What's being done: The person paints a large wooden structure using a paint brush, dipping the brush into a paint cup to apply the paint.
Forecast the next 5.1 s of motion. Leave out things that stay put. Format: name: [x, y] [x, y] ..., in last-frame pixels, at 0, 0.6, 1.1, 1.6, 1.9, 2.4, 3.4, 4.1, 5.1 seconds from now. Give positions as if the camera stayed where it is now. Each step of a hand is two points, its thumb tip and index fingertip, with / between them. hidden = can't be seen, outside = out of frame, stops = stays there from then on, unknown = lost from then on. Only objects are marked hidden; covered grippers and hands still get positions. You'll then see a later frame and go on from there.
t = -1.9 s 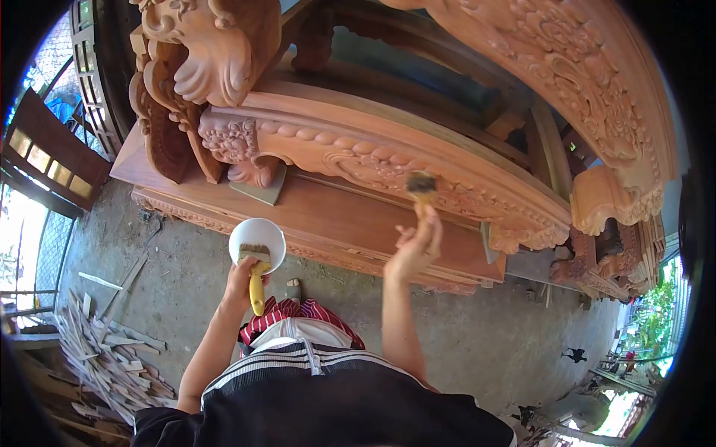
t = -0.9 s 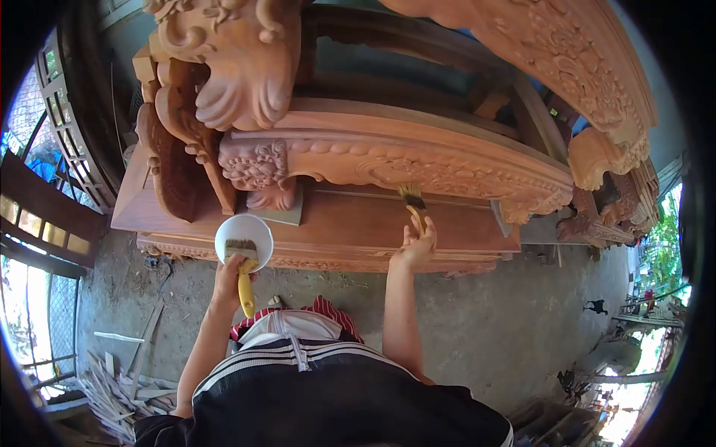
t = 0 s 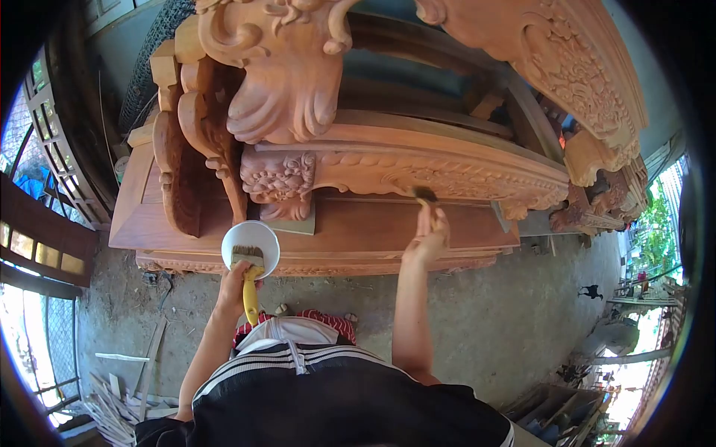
wooden-handled paint brush: [426, 200] [389, 194] [322, 156] [327, 162] [280, 183] [272, 190] [303, 204] [295, 228] [228, 282]
white plastic paint cup: [251, 249] [240, 249] [228, 253] [210, 266] [218, 264] [228, 260] [225, 262] [219, 270] [245, 268]
yellow-handled paint brush: [249, 282] [240, 282] [231, 285] [218, 295] [224, 293] [233, 290] [230, 291] [225, 299] [248, 305]
left hand: [248, 263]/[252, 259] [237, 261]/[242, 257] [226, 266]/[228, 260] [210, 279]/[210, 272] [217, 276]/[217, 270] [228, 272]/[229, 265] [226, 275]/[228, 269] [220, 283]/[228, 281] [238, 285]/[226, 266]
right hand: [441, 218]/[435, 211] [426, 211]/[416, 201] [341, 177]/[332, 166] [353, 174]/[350, 164] [301, 211]/[297, 191] [290, 227]/[284, 209] [319, 243]/[313, 234] [302, 242]/[298, 234] [244, 295]/[242, 289]

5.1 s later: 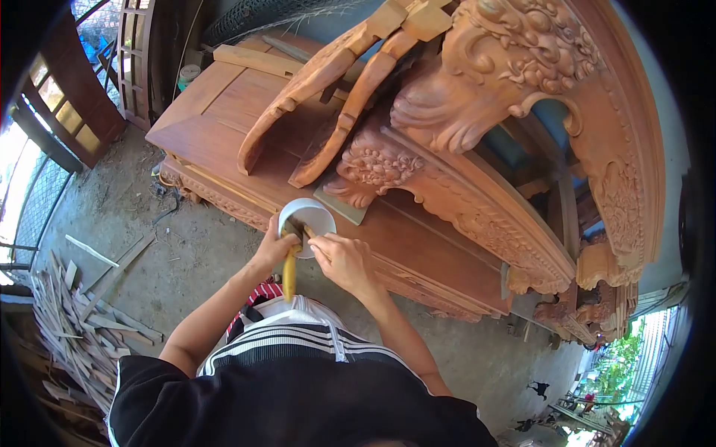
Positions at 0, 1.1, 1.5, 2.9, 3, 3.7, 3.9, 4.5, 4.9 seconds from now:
wooden-handled paint brush: [304, 231] [363, 123] [353, 140] [349, 200] [354, 214] [383, 225] [386, 211] [397, 213] [400, 199]
white plastic paint cup: [307, 226] [272, 224] [276, 223] [267, 220] [269, 220] [285, 219] stops
yellow-handled paint brush: [291, 260] [265, 254] [268, 253] [257, 250] [258, 250] [271, 246] stops
left hand: [293, 237]/[285, 215] [266, 236]/[256, 220] [270, 235]/[260, 219] [261, 230]/[262, 226] [262, 229]/[265, 227] [279, 228]/[282, 226] stops
right hand: [316, 250]/[314, 243] [368, 141]/[370, 142] [362, 153]/[362, 152] [347, 224]/[344, 217] [356, 228]/[354, 224] [392, 225]/[388, 222] [395, 225]/[390, 220] [411, 234]/[407, 228] [414, 227]/[408, 218]

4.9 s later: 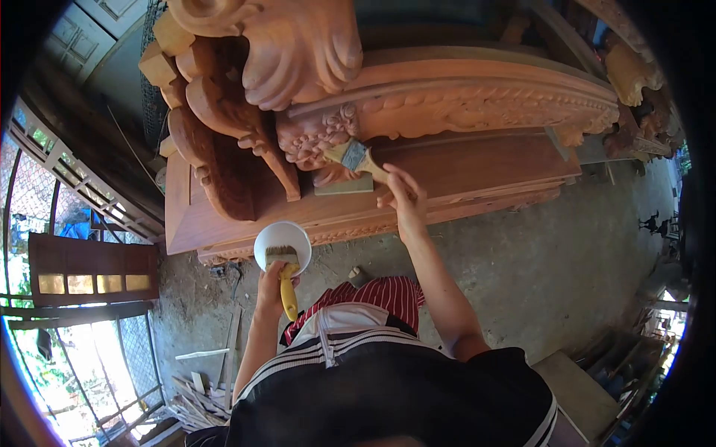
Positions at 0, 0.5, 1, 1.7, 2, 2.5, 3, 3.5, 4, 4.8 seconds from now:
wooden-handled paint brush: [359, 159] [365, 134] [315, 117] [368, 99] [376, 171] [321, 51] [306, 75] [232, 58] [193, 124] [303, 98]
white plastic paint cup: [282, 249] [290, 241] [298, 235] [310, 220] [337, 216] [322, 228] [301, 230] [299, 230] [287, 238] [294, 227]
yellow-handled paint brush: [285, 280] [293, 272] [302, 267] [311, 254] [336, 247] [324, 261] [305, 261] [303, 260] [293, 267] [298, 259]
left hand: [283, 262]/[286, 256] [288, 253]/[291, 245] [296, 251]/[298, 243] [305, 234]/[309, 228] [331, 227]/[330, 218] [318, 240]/[319, 231] [299, 243]/[298, 234] [297, 245]/[297, 236] [286, 252]/[288, 241] [295, 242]/[294, 232]
right hand: [394, 175]/[385, 168] [391, 153]/[388, 141] [350, 131]/[347, 120] [402, 113]/[395, 107] [408, 187]/[402, 178] [368, 126]/[353, 94] [355, 123]/[339, 101] [283, 135]/[258, 110] [256, 162]/[226, 140] [334, 164]/[324, 145]

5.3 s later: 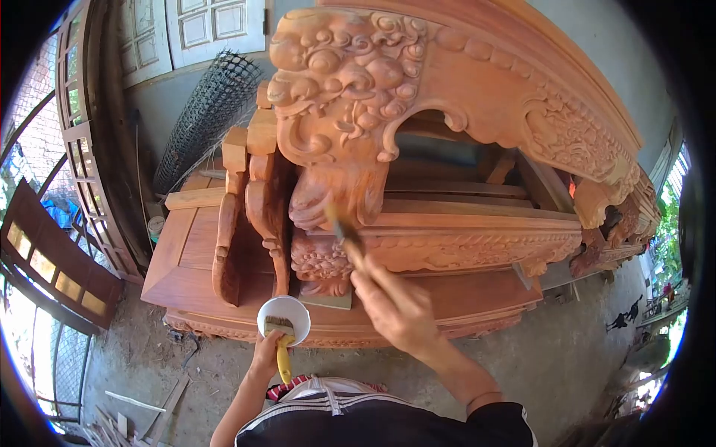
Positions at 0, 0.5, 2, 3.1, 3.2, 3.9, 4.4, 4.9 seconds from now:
wooden-handled paint brush: [347, 238] [335, 195] [481, 50] outside [496, 26] [319, 241] outside [453, 16]
white plastic paint cup: [283, 321] [287, 324] [308, 330] [317, 327] [315, 329] [342, 326] [314, 324] [333, 328]
yellow-handled paint brush: [281, 348] [286, 351] [309, 356] [316, 350] [314, 351] [331, 354] [311, 354] [326, 354]
left hand: [281, 332]/[283, 326] [285, 337]/[281, 327] [308, 339]/[306, 331] [313, 335]/[313, 331] [312, 335]/[314, 333] [336, 338]/[338, 330] [313, 336]/[314, 327] [328, 336]/[330, 331]
right hand: [366, 286]/[360, 269] [365, 242]/[358, 226] [519, 116]/[513, 95] outside outside/[522, 9] [382, 267]/[364, 254] [508, 19]/[492, 5] [522, 53]/[496, 31]

